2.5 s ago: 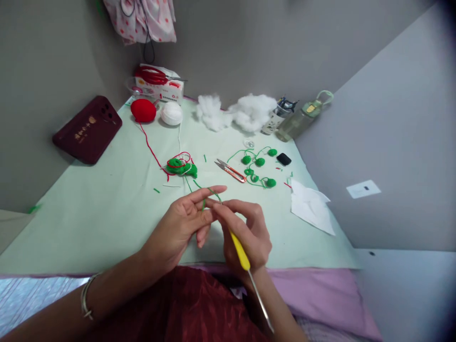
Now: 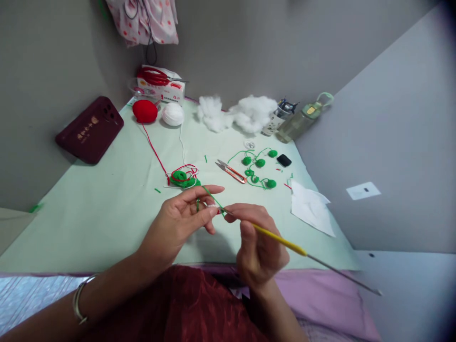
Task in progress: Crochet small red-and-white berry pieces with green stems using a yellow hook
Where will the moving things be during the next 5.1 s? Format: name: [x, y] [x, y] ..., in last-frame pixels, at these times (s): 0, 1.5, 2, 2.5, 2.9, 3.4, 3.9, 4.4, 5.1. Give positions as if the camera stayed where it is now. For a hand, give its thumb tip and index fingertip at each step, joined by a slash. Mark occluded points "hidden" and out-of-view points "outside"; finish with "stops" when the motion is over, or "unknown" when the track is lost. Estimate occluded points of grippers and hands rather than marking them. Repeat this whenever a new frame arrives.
yellow crochet hook: [276, 238] [270, 210] [266, 208] [279, 216] [277, 217] [274, 216] [271, 210] [280, 216] [272, 214]
left hand: [223, 207]/[223, 191] [221, 207]/[226, 188] [229, 212]/[230, 196] [228, 211]/[225, 192] [229, 216]/[225, 189] [232, 217]/[223, 185] [224, 208]/[224, 187] [221, 205]/[213, 177] [225, 207]/[220, 183]
right hand: [243, 221]/[231, 216] [247, 203]/[238, 205] [244, 204]/[234, 206] [255, 210]/[243, 212] [251, 211]/[239, 214] [249, 212]/[237, 216] [249, 205]/[239, 208] [255, 209]/[242, 212] [246, 209]/[233, 210]

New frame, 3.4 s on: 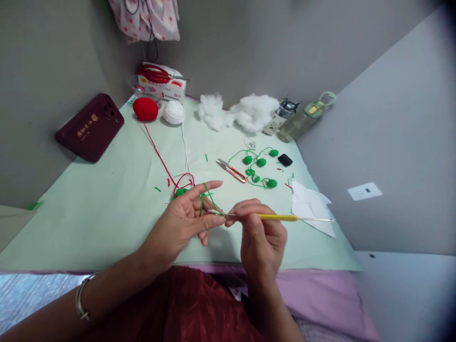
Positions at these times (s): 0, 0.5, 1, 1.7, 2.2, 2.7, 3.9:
yellow crochet hook: [275, 217] [272, 210] [281, 216] [273, 215] [275, 210] [278, 219] [266, 223]
left hand: [232, 217]/[223, 185] [225, 208]/[224, 186] [222, 205]/[213, 176] [225, 207]/[220, 183] [223, 203]/[225, 189] [224, 208]/[224, 191] [228, 211]/[226, 190]
right hand: [250, 212]/[237, 216] [250, 205]/[239, 208] [255, 209]/[242, 211] [247, 209]/[233, 210] [251, 204]/[239, 205] [250, 212]/[236, 210] [232, 212]/[223, 209]

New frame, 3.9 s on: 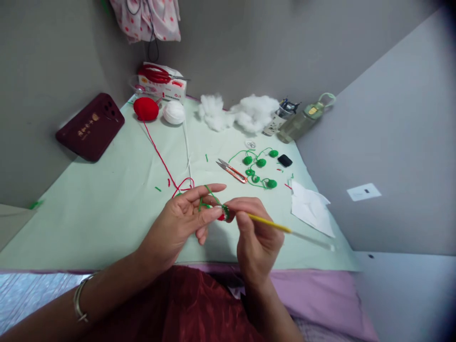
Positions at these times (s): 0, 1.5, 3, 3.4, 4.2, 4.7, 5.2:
yellow crochet hook: [266, 222] [264, 215] [194, 149] [170, 184] hidden hidden hidden
small red, white and green crochet berry: [223, 214] [221, 213] [181, 130] [175, 139] [167, 153] [144, 142] [110, 133]
loose bundle of green yarn: hidden hidden [213, 163] [207, 165] [194, 161] [180, 166] [168, 159]
left hand: [229, 211]/[227, 190] [224, 207]/[226, 186] [187, 123]/[180, 123] [201, 148]/[188, 161] [182, 155]/[180, 156] [163, 148]/[159, 149] [138, 133]/[129, 138]
right hand: [233, 211]/[224, 208] [240, 205]/[227, 206] [203, 169]/[206, 163] [205, 164]/[204, 168] [205, 168]/[211, 156] [204, 183]/[202, 186] [217, 162]/[225, 163]

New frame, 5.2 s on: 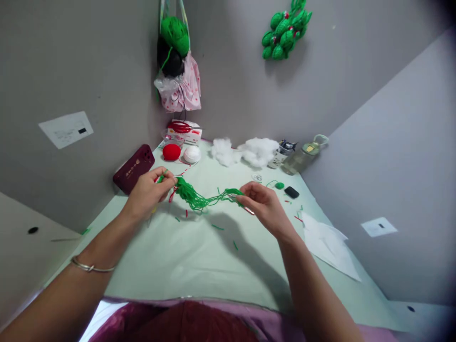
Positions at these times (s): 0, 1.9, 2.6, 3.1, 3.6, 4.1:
yellow crochet hook: hidden [149, 233] [214, 249] [261, 247] [263, 249] [271, 239]
small red, white and green crochet berry: [161, 179] [138, 195] [212, 228] [222, 227] [233, 239] [235, 239]
loose bundle of green yarn: [196, 196] [225, 181] stops
left hand: [178, 178]/[171, 181] [143, 181]/[148, 176] [213, 214]/[217, 215] [233, 227]/[236, 218] [237, 238]/[236, 221] [237, 234]/[236, 220]
right hand: [234, 199]/[239, 200] [237, 181]/[231, 163] [218, 252]/[201, 246] [255, 244]/[243, 233] [240, 237]/[238, 236] [251, 233]/[245, 232]

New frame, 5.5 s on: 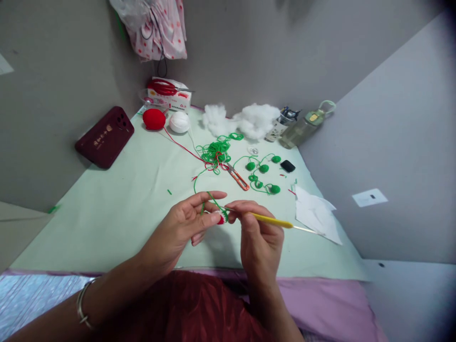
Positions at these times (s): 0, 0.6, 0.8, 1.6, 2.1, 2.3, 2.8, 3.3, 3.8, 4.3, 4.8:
yellow crochet hook: [269, 219] [278, 234] [271, 247] [277, 237] [249, 251] [275, 218] [279, 219] [278, 236] [278, 233] [275, 212] [242, 259]
small red, white and green crochet berry: [222, 218] [217, 216] [212, 214] [213, 211] [215, 210] [215, 209] [219, 215] [215, 210] [216, 209] [221, 216] [219, 213]
right hand: [243, 211]/[233, 209] [248, 224]/[235, 223] [238, 230]/[225, 226] [245, 222]/[233, 217] [230, 221]/[221, 212] [247, 211]/[236, 212] [252, 214]/[239, 216] [243, 218]/[230, 214] [243, 217]/[233, 212] [253, 210]/[240, 212] [228, 225]/[217, 217]

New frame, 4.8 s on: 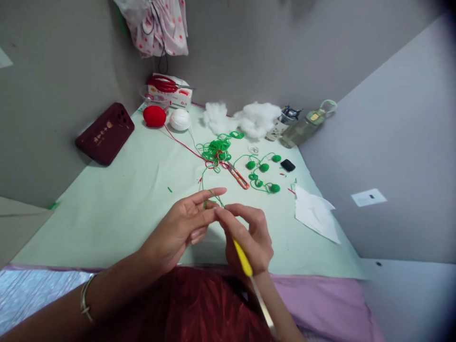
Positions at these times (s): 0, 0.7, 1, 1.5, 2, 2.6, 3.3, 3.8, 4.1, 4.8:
yellow crochet hook: [242, 256] [284, 219] [274, 213] [256, 259] [265, 224] [273, 215] [240, 260] [265, 234] [286, 220] [281, 211]
right hand: [228, 222]/[218, 214] [251, 209]/[240, 209] [247, 207]/[236, 208] [227, 226]/[216, 218] [236, 212]/[225, 211] [245, 208]/[237, 209] [225, 225]/[218, 215] [233, 216]/[224, 209] [253, 210]/[243, 209] [257, 209]/[242, 211]

